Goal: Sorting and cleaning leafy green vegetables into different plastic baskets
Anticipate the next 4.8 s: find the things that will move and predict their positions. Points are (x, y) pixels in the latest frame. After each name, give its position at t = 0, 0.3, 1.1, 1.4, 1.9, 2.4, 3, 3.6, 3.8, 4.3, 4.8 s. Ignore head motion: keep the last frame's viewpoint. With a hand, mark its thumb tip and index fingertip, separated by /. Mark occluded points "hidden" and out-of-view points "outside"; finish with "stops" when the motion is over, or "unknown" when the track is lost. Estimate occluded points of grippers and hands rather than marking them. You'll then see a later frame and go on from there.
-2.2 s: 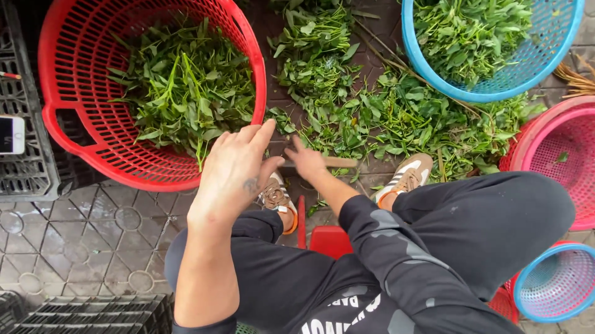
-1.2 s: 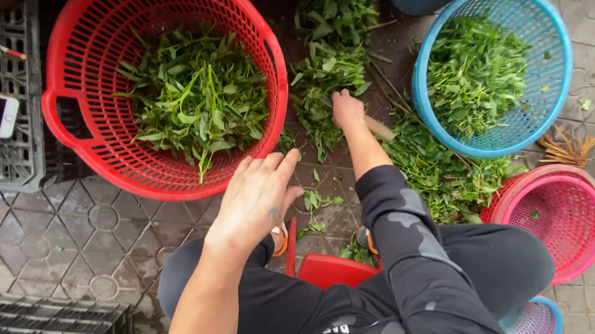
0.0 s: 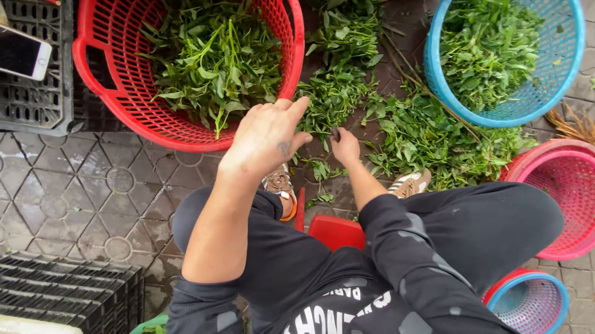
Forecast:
knife with dark handle: (337, 138) (331, 139) (372, 184) (374, 164) (329, 163) (380, 159) (361, 168) (335, 134) (353, 129) (353, 158) (363, 164)
bunch of leafy green stems: (333, 100) (333, 100) (333, 100) (333, 100) (333, 100) (333, 100) (333, 100) (327, 90) (331, 75) (337, 111) (336, 107)
green vegetable sprig: hidden hidden (364, 134) (321, 144) hidden hidden hidden hidden hidden hidden hidden
green vegetable sprig: hidden hidden hidden hidden (325, 135) (351, 133) (346, 143) hidden hidden hidden hidden
left hand: (306, 140)/(306, 101) (309, 139)/(306, 103) (352, 136)/(347, 139) (306, 117)/(310, 119) (283, 122)/(273, 81) (338, 143)/(334, 121) (326, 145)/(323, 147) (286, 126)/(280, 87) (290, 122)/(286, 80) (295, 130)/(291, 91) (296, 130)/(295, 91)
right hand: (331, 139)/(332, 134) (327, 141)/(330, 135) (368, 142)/(365, 144) (420, 123)/(402, 130) (332, 130)/(332, 133) (366, 135)/(367, 132) (395, 122)/(381, 122) (341, 99)/(343, 101) (353, 91)/(355, 91) (355, 124)/(358, 122) (349, 136)/(361, 127)

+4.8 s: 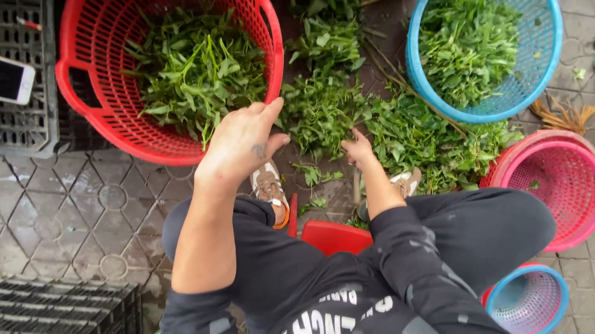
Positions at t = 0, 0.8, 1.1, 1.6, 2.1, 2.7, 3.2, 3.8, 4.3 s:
knife with dark handle: (357, 168) hidden hidden hidden (381, 163) (368, 157) (317, 159) (363, 155) (352, 164)
bunch of leafy green stems: (322, 116) (319, 99) (320, 110) stops
green vegetable sprig: hidden hidden hidden (329, 144) (357, 111) hidden hidden hidden hidden
left hand: (284, 141)/(280, 103) (296, 140)/(292, 102) (289, 145)/(285, 108) (302, 126)/(299, 102) (362, 119)/(356, 129) (319, 132)/(311, 132) (263, 142)/(257, 104) (342, 135)/(341, 127) (330, 128)/(321, 131)
right hand: (341, 141)/(353, 131) (330, 117)/(338, 102) (343, 139)/(349, 137) (332, 149)/(335, 147) (408, 131)/(372, 122) (420, 116)/(395, 112) (310, 123)/(319, 126) (343, 132)/(344, 127) (360, 133)/(345, 122)

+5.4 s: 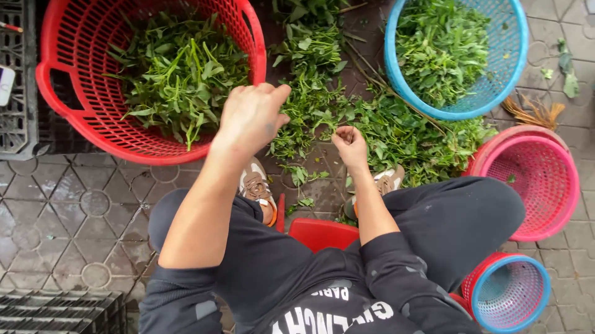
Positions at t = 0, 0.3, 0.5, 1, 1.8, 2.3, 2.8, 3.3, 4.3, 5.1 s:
knife with dark handle: (358, 163) (362, 162) (358, 165) (327, 169) (344, 162) (363, 164) (344, 172) (344, 172) (342, 171) (320, 151)
green vegetable sprig: (327, 128) (342, 130) (339, 124) hidden hidden hidden hidden hidden hidden hidden
green vegetable sprig: hidden hidden hidden hidden (319, 130) (347, 124) hidden hidden hidden hidden
left hand: (285, 121)/(286, 93) (332, 135)/(330, 127) (327, 124)/(322, 129) (231, 100)/(201, 78) (287, 126)/(286, 103) (336, 130)/(332, 133) (273, 105)/(249, 96) (295, 126)/(286, 99) (334, 128)/(335, 130) (251, 135)/(245, 98)
right hand: (334, 136)/(338, 130) (349, 134)/(350, 128) (374, 129)/(351, 123) (341, 135)/(335, 138) (331, 133)/(328, 132) (383, 126)/(354, 124) (345, 132)/(350, 130) (313, 160)/(319, 159) (340, 130)/(335, 117) (294, 137)/(290, 129)

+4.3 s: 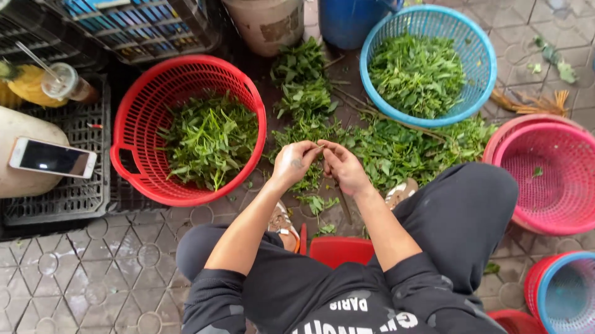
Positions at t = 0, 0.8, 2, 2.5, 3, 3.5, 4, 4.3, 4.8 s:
knife with dark handle: (337, 187) (328, 181) (338, 187) (326, 184) (316, 182) (339, 177) (338, 177) (328, 182) (330, 186)
green vegetable sprig: hidden hidden hidden hidden (297, 166) (327, 169) (313, 151) (313, 154) hidden
left hand: (318, 150)/(321, 151) (248, 165)/(240, 138) (325, 161)/(322, 163) (220, 140)/(202, 125) (257, 143)/(248, 122) (323, 174)/(332, 147) (304, 157)/(302, 152) (306, 159)/(306, 159) (220, 142)/(180, 114)
right hand: (326, 151)/(321, 142) (303, 173)/(299, 168) (340, 145)/(334, 144) (284, 183)/(284, 184) (300, 162)/(305, 161) (321, 158)/(327, 161) (349, 140)/(325, 146) (330, 142)/(320, 143) (313, 187)/(311, 181)

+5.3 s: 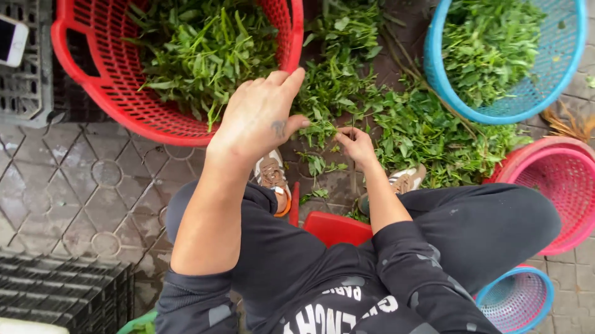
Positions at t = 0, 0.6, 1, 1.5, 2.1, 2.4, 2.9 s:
knife with dark handle: (353, 163) (392, 170) (395, 173) (367, 177) (350, 177) (361, 177) (396, 166)
green vegetable sprig: (324, 132) (367, 147) (369, 138) (374, 141) hidden hidden hidden
green vegetable sprig: hidden hidden hidden hidden hidden (337, 139) (386, 121)
left hand: (302, 124)/(300, 75) (369, 144)/(365, 141) (363, 141)/(363, 140) (375, 139)/(378, 140) (261, 83)/(241, 45) (322, 110)/(321, 97) (375, 126)/(368, 127)
right hand: (336, 134)/(337, 131) (375, 148)/(376, 141) (381, 141)/(382, 135) (394, 131)/(386, 123) (345, 151)/(349, 147) (340, 144)/(346, 140) (437, 131)/(396, 116)

